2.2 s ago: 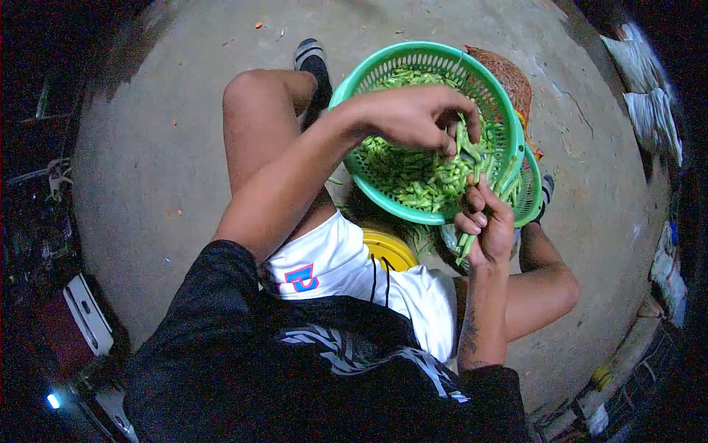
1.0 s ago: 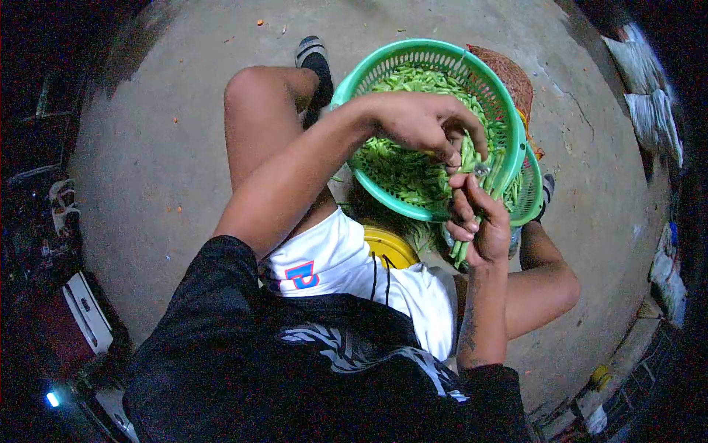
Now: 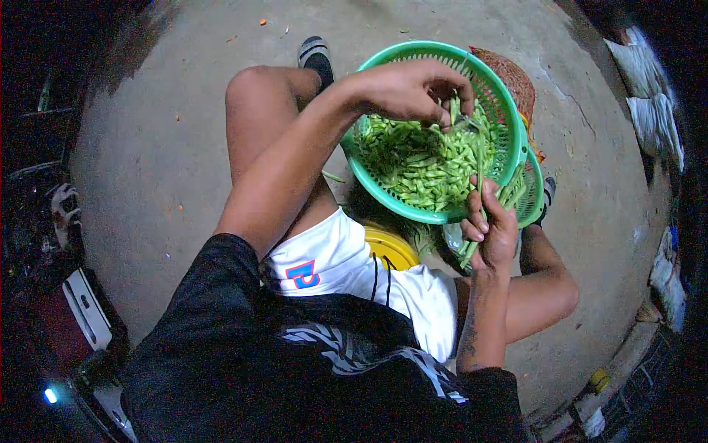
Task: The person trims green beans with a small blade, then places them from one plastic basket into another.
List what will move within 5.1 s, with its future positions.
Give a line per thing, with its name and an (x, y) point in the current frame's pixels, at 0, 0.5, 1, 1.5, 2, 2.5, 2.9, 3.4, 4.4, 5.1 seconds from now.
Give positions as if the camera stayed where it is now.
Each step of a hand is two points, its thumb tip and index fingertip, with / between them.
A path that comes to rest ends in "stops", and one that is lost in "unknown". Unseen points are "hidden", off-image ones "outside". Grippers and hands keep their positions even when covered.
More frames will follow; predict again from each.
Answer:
small metal knife: (465, 123) (469, 157) (475, 157) (480, 167) (473, 156) (474, 174) (474, 165) (476, 142) (479, 164) (475, 127)
bunch of green beans: (480, 208) (478, 211) (477, 213) (478, 213) (478, 213) (476, 217) (475, 219) (475, 218) (465, 211) (484, 205)
left hand: (446, 130)/(468, 118) (455, 153)/(478, 139) (457, 160)/(480, 138) (455, 161)/(480, 148) (451, 152)/(476, 134) (455, 166)/(482, 152) (454, 163)/(473, 138) (454, 146)/(474, 130) (456, 161)/(483, 148) (459, 137)/(477, 117)
right hand: (491, 186)/(476, 178) (488, 182)/(474, 174) (491, 179)/(476, 173) (489, 177)/(473, 173) (491, 178)/(471, 176) (489, 179)/(471, 177) (487, 180)/(470, 174) (488, 181)/(477, 179) (467, 178)/(441, 179) (501, 188)/(480, 186)

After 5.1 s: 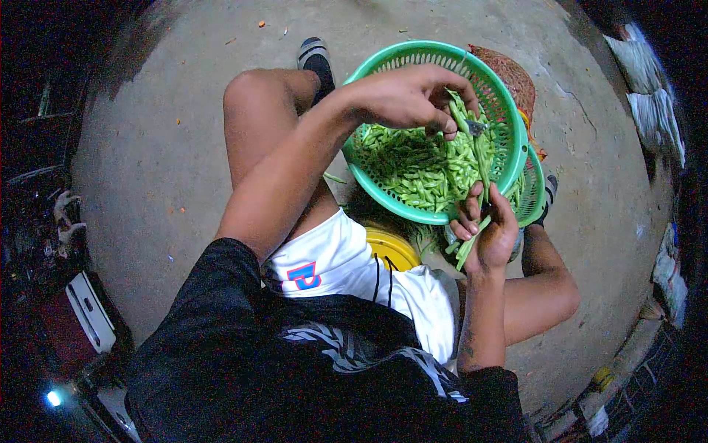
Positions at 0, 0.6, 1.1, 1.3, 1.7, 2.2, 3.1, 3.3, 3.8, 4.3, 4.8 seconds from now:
small metal knife: (473, 127) (475, 134) (465, 119) (470, 140) (468, 125) (482, 176) (478, 166) (478, 166) (467, 121) (477, 170) (475, 165)
bunch of green beans: (483, 205) (486, 218) (488, 216) (486, 217) (485, 218) (479, 223) (476, 221) (476, 222) (472, 219) stops
left hand: (457, 137)/(475, 117) (455, 135)/(472, 124) (452, 130)/(466, 115) (456, 140)/(472, 126) (453, 133)/(468, 119) (461, 176)/(482, 163) (452, 161)/(475, 151) (454, 159)/(474, 148) (445, 128)/(470, 117) (458, 171)/(478, 154) (459, 169)/(484, 153)
right hand: (500, 188)/(479, 186) (501, 199)/(485, 201) (502, 197)/(486, 199) (499, 199)/(483, 201) (500, 195)/(483, 197) (496, 190)/(479, 191) (494, 185)/(482, 183) (494, 184)/(486, 183) (485, 188)/(477, 193) (486, 188)/(479, 188) (486, 190)/(478, 186)

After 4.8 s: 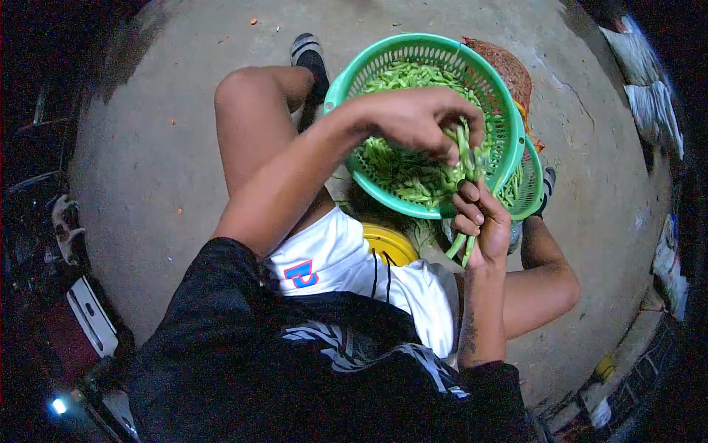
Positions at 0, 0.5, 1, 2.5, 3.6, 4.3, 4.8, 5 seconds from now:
small metal knife: (472, 157) (469, 138) (469, 147) (469, 165) (469, 140) (465, 125) (470, 155) (471, 164)
left hand: (456, 162)/(481, 145) (449, 145)/(470, 127) (450, 153)/(475, 140) (455, 161)/(477, 150) (448, 144)/(469, 125) (448, 130)/(463, 114) (454, 154)/(474, 136) (454, 159)/(476, 139)
right hand: (484, 183)/(476, 179) (480, 177)/(463, 161) (481, 177)/(459, 169) (486, 178)/(471, 172) stops

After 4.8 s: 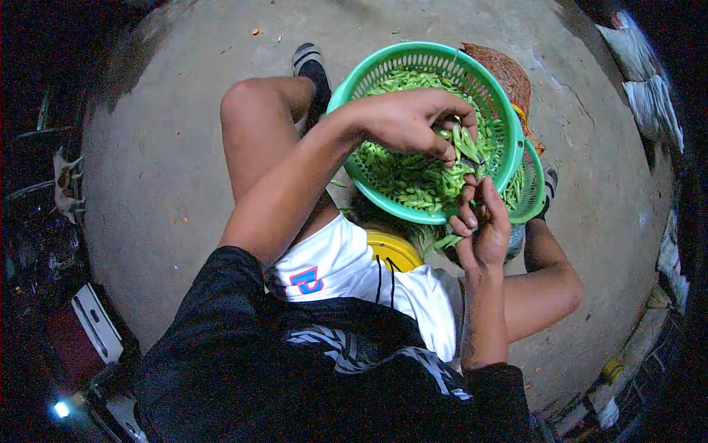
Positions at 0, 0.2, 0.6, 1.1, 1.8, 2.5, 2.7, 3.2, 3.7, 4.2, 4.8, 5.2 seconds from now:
small metal knife: (468, 161) (470, 169) (472, 169) (473, 128) (469, 144) (474, 157) (471, 139) (467, 129) (464, 127) (477, 178) (469, 147) (464, 131)
bunch of green beans: (468, 223) (467, 226) (463, 228) (463, 230) (462, 231) (467, 202) (468, 192) (476, 181) (479, 185) (474, 197) (469, 181) (472, 178)
left hand: (452, 161)/(472, 142) (452, 165)/(474, 145) (454, 163)/(476, 143) (447, 136)/(469, 118) (446, 143)/(471, 129) (450, 154)/(476, 146) (442, 144)/(466, 136) (443, 133)/(463, 122) (444, 134)/(462, 119) (453, 174)/(476, 156) (450, 154)/(470, 135) (445, 145)/(463, 119)
right hand: (488, 182)/(470, 178) (485, 183)/(470, 181) (482, 186)/(469, 186) (484, 188)/(473, 187) (481, 186)/(473, 183) (486, 167)/(460, 167) (484, 168)/(459, 167) (488, 189)/(469, 182) (488, 187)/(471, 181) (483, 185)/(468, 177) stops

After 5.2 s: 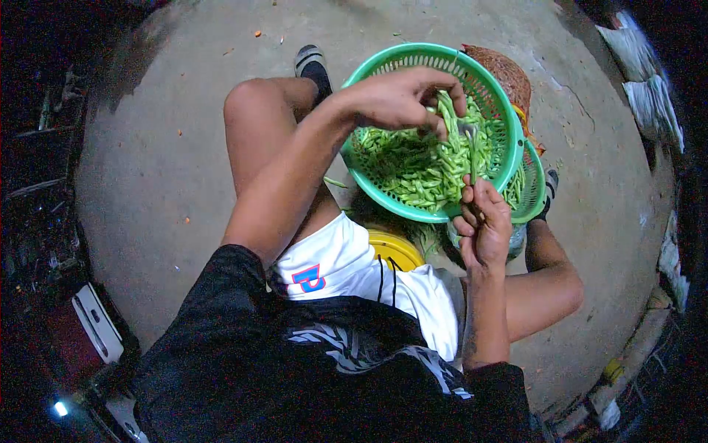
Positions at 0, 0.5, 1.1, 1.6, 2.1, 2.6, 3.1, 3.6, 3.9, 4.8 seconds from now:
small metal knife: (465, 128) (472, 169) (471, 146) (472, 140) (473, 166) (490, 143) (471, 124) (477, 161) (465, 121) (472, 132)
bunch of green beans: (472, 175) (473, 187) (474, 182) (476, 183) (489, 194) (482, 173) (486, 162) (479, 178) stops
left hand: (445, 142)/(463, 117) (451, 168)/(473, 145) (450, 158)/(475, 138) (451, 151)/(477, 133) (454, 170)/(486, 148) (468, 145)/(491, 137) (454, 134)/(474, 110) (459, 165)/(479, 143) (446, 134)/(465, 119) (452, 142)/(470, 125)
right hand: (482, 183)/(468, 178) (481, 181)/(469, 174) (480, 183)/(473, 174) (487, 181)/(474, 168) (511, 171)/(509, 147) (496, 176)/(479, 162) (490, 185)/(481, 181) (481, 190)/(479, 187) stops

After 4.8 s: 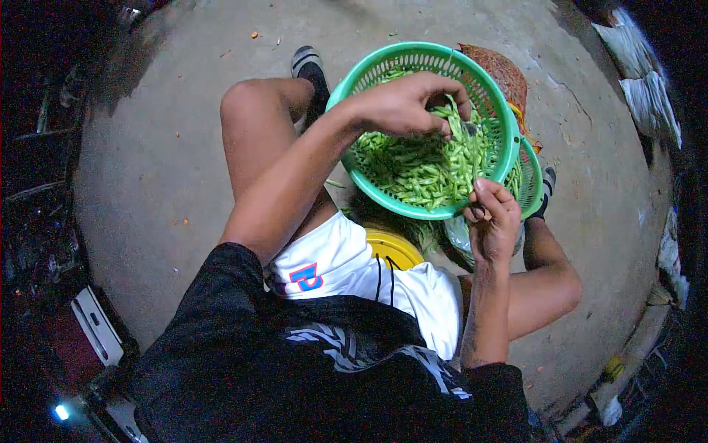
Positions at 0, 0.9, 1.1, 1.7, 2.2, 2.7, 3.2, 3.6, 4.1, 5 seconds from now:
small metal knife: (468, 128) (480, 172) (479, 163) (474, 184) (451, 122) (451, 125) (452, 125) (464, 110) (460, 110) (481, 105)
bunch of green beans: hidden hidden hidden hidden hidden hidden (499, 163) (493, 169) (511, 165) (536, 184)
left hand: (449, 139)/(466, 122) (454, 173)/(477, 151) (452, 165)/(477, 149) (451, 179)/(474, 167) (429, 113)/(466, 103) (432, 117)/(456, 114) (427, 125)/(447, 111) (432, 108)/(457, 93) (439, 115)/(448, 101) (463, 107)/(465, 96)
right hand: (480, 184)/(477, 180) (485, 183)/(481, 178) (483, 181)/(475, 179) (480, 180)/(472, 175) (500, 172)/(498, 162) (569, 151)/(565, 146) (503, 161)/(514, 152) (487, 168)/(494, 169) (508, 161)/(512, 159) (543, 152)/(535, 155)

